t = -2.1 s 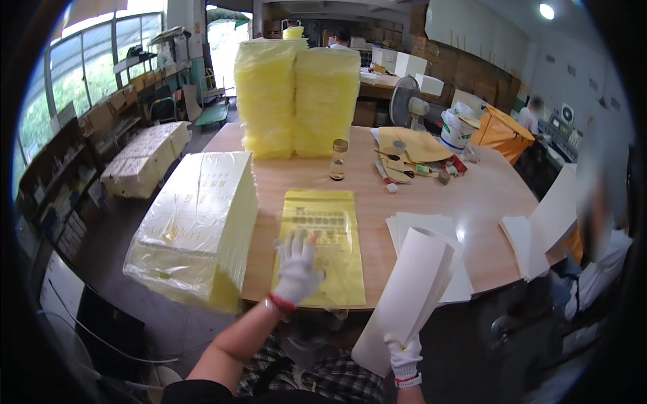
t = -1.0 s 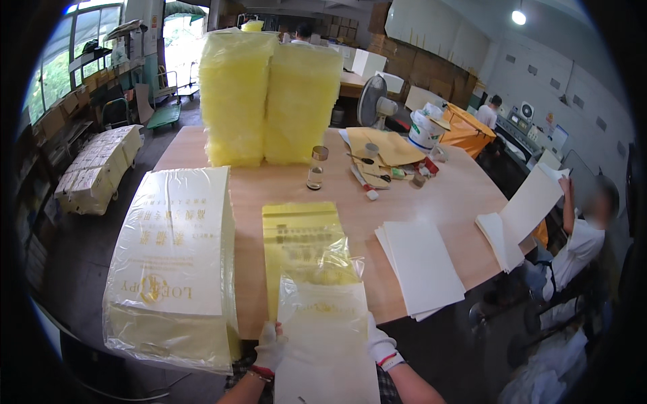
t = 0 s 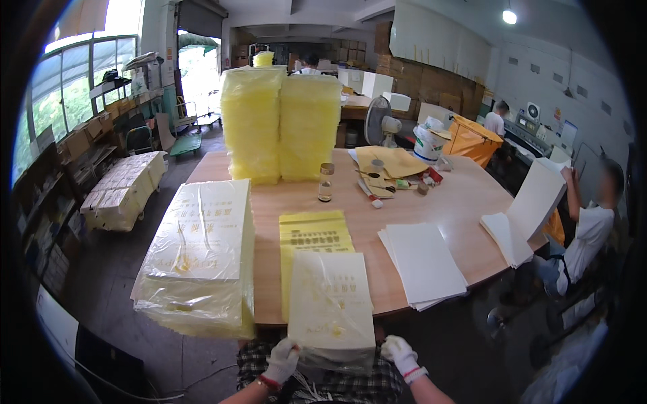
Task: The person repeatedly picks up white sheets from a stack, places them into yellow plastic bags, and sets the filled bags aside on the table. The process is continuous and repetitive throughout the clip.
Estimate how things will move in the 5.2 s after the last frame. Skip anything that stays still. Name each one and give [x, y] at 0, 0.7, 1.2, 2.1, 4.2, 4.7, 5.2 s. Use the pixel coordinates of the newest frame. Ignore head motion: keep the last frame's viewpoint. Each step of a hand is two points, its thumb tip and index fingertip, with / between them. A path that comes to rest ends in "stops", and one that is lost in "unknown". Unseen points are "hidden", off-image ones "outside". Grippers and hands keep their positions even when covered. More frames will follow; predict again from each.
white paper sheet: [330, 298] [201, 231] stops
yellow printed plastic bag: [330, 308] [199, 244] stops
white paper sheet: [426, 262] [426, 262] [426, 262] [426, 262] [426, 262] [384, 323] [412, 302]
yellow printed plastic bag: [316, 248] [316, 248] [316, 248] [320, 262] [332, 267] [322, 267] [324, 267]
left hand: [296, 351]/[296, 351] [144, 284]/[146, 286] [319, 328]/[317, 324] [309, 273]/[312, 280] [361, 328]/[369, 317] [357, 343]/[358, 326] [340, 293]/[336, 270]
right hand: [380, 350]/[379, 341] [235, 311]/[233, 313] [347, 355]/[343, 353] [353, 307]/[360, 306] [412, 296]/[416, 288] [413, 332]/[413, 329] [403, 334]/[407, 324]

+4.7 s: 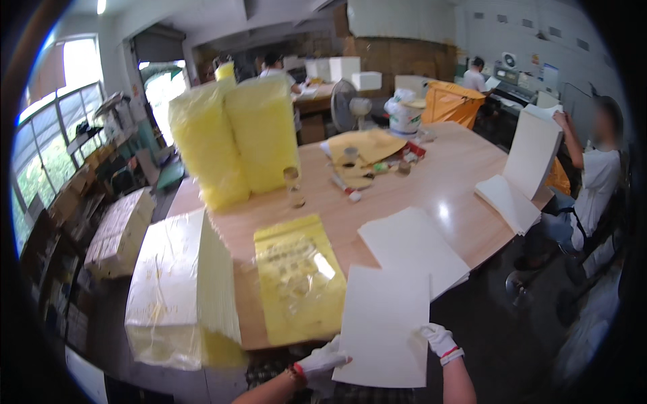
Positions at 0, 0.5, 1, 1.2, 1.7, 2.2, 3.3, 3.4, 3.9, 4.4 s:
white paper sheet: [384, 326] [406, 305] [356, 330] [328, 344] [321, 352] [300, 350] [163, 267] stops
yellow printed plastic bag: [300, 281] [301, 282] [317, 294] [308, 289] [317, 318] [305, 357] [165, 279] stops
yellow printed plastic bag: hidden hidden [276, 276] [276, 276] [276, 276] [276, 276] [276, 276] [276, 276] [276, 276] [292, 272]
left hand: [350, 357]/[351, 337] [317, 310]/[308, 286] [361, 337]/[361, 324] [337, 345]/[340, 333] [285, 345]/[281, 343] outside [138, 334]/[138, 333] [165, 358]/[167, 357] [320, 322]/[316, 319] [307, 304]/[305, 302]
right hand: [415, 334]/[417, 329] [395, 345]/[399, 334] [364, 346]/[369, 329] [353, 319]/[366, 301] [368, 341]/[368, 318] outside/[351, 402] [209, 342]/[209, 339] [241, 355]/[238, 352] [352, 363]/[350, 361] [321, 315]/[322, 315]

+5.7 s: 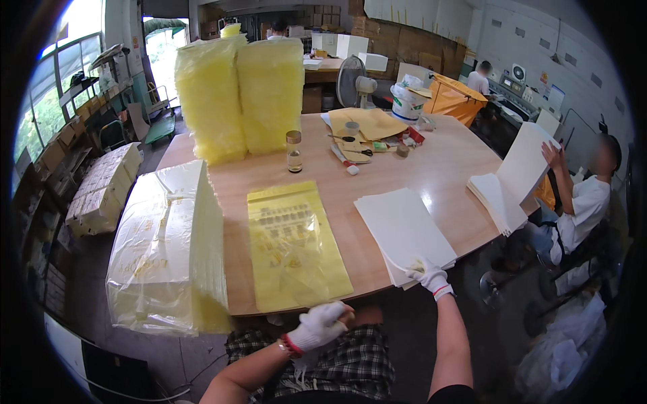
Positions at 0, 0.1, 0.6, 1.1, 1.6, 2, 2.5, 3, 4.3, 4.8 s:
white paper sheet: [406, 232] [405, 233] [389, 271] [361, 299] [336, 295] [309, 290] [305, 321] [292, 322] [157, 221] [158, 224]
yellow printed plastic bag: [295, 250] [295, 253] [292, 250] [292, 250] [301, 257] [302, 250] [302, 273] [303, 330] [157, 235] [154, 237]
left hand: [349, 318]/[350, 313] [364, 327]/[365, 322] [360, 302]/[369, 302] [352, 343]/[350, 320] [311, 260]/[313, 250] [332, 295]/[333, 280] [269, 305]/[263, 299] [282, 397]/[281, 382] [156, 331]/[158, 331] [308, 293]/[303, 289]
right hand: [407, 275]/[416, 258] [405, 274]/[415, 257] [382, 311]/[382, 305] [363, 318]/[362, 310] [371, 327]/[367, 313] [347, 284]/[362, 265] [349, 300]/[352, 279] [353, 385]/[347, 370] [236, 327]/[231, 322] [332, 334]/[329, 333]

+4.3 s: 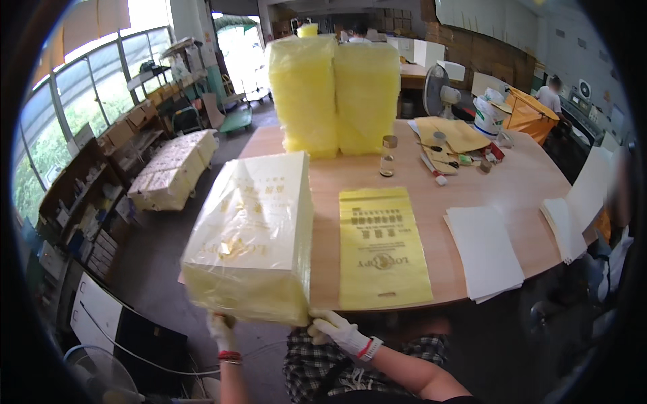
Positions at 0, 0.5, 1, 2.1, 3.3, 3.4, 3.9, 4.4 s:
white paper sheet: [485, 251] [485, 251] [485, 251] [485, 251] [442, 302] [440, 298] [476, 292] [397, 291]
yellow printed plastic bag: [383, 246] [383, 246] [393, 233] [401, 249] [383, 249] stops
left hand: [221, 313]/[224, 314] [388, 295]/[384, 291] [376, 271]/[376, 269] [372, 302]/[374, 289] [423, 334]/[424, 315] [427, 346]/[424, 320] [413, 270]/[413, 257] [415, 285]/[416, 271]
right hand: [318, 321]/[311, 315] [401, 338]/[397, 337] [393, 284]/[392, 286] [467, 298]/[481, 278] [475, 314]/[462, 315] [465, 316]/[449, 314] [465, 327]/[469, 315] [426, 283]/[440, 265]

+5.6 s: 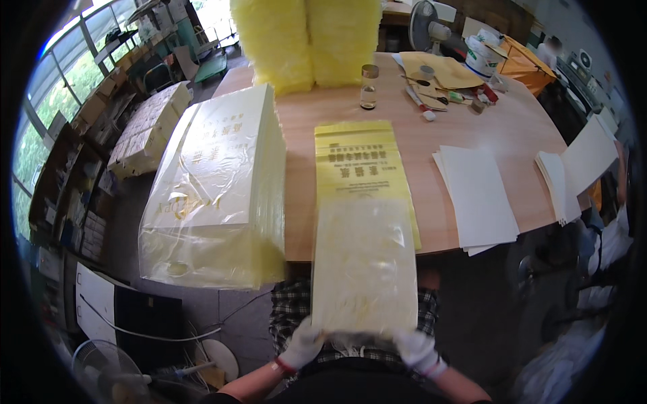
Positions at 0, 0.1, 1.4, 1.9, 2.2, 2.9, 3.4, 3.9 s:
white paper sheet: [365, 266] [370, 229] [211, 150] stops
yellow printed plastic bag: [365, 271] [369, 243] [207, 164] stops
white paper sheet: [478, 196] [478, 196] [478, 196] [478, 196] [478, 196] [478, 196] [484, 195] [435, 257]
yellow printed plastic bag: [362, 180] [362, 180] [362, 180] [362, 180] [381, 176] [354, 181] [366, 203] [354, 198]
left hand: [322, 333]/[323, 329] [315, 315]/[316, 312] [328, 289]/[329, 285] [365, 233]/[363, 231] [348, 201]/[350, 199] [368, 214]/[365, 190] [409, 268]/[412, 258] [405, 294]/[404, 266]
right hand: [399, 345]/[393, 335] [412, 319]/[414, 302] [387, 296]/[382, 295] [384, 274]/[379, 271] [379, 235]/[384, 230] [391, 253]/[392, 242] [467, 231]/[471, 229] [456, 271]/[442, 269]

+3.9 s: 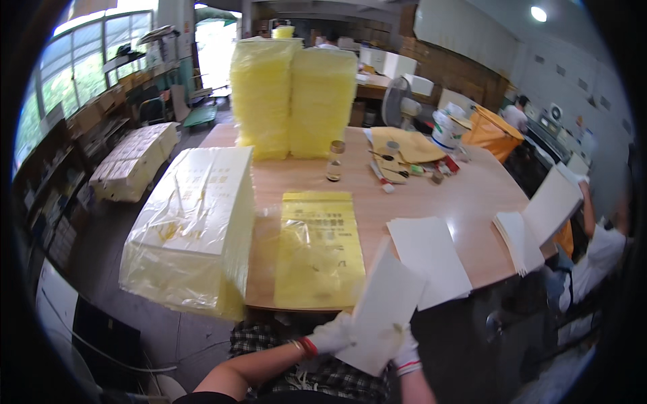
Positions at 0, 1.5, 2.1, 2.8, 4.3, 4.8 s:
white paper sheet: [382, 311] [318, 317] [315, 325] [317, 289] [189, 196] [189, 196]
yellow printed plastic bag: [308, 258] [318, 269] [317, 301] [315, 301] [184, 207] [184, 207]
left hand: [352, 342]/[353, 318] [289, 280]/[285, 274] [279, 324]/[271, 320] [270, 352]/[269, 352] [322, 295]/[319, 291] [307, 266]/[307, 267]
right hand: [404, 324]/[391, 323] [362, 292]/[372, 267] [355, 332]/[365, 313] [359, 365]/[360, 350] [339, 346]/[335, 344] [326, 288]/[328, 289]

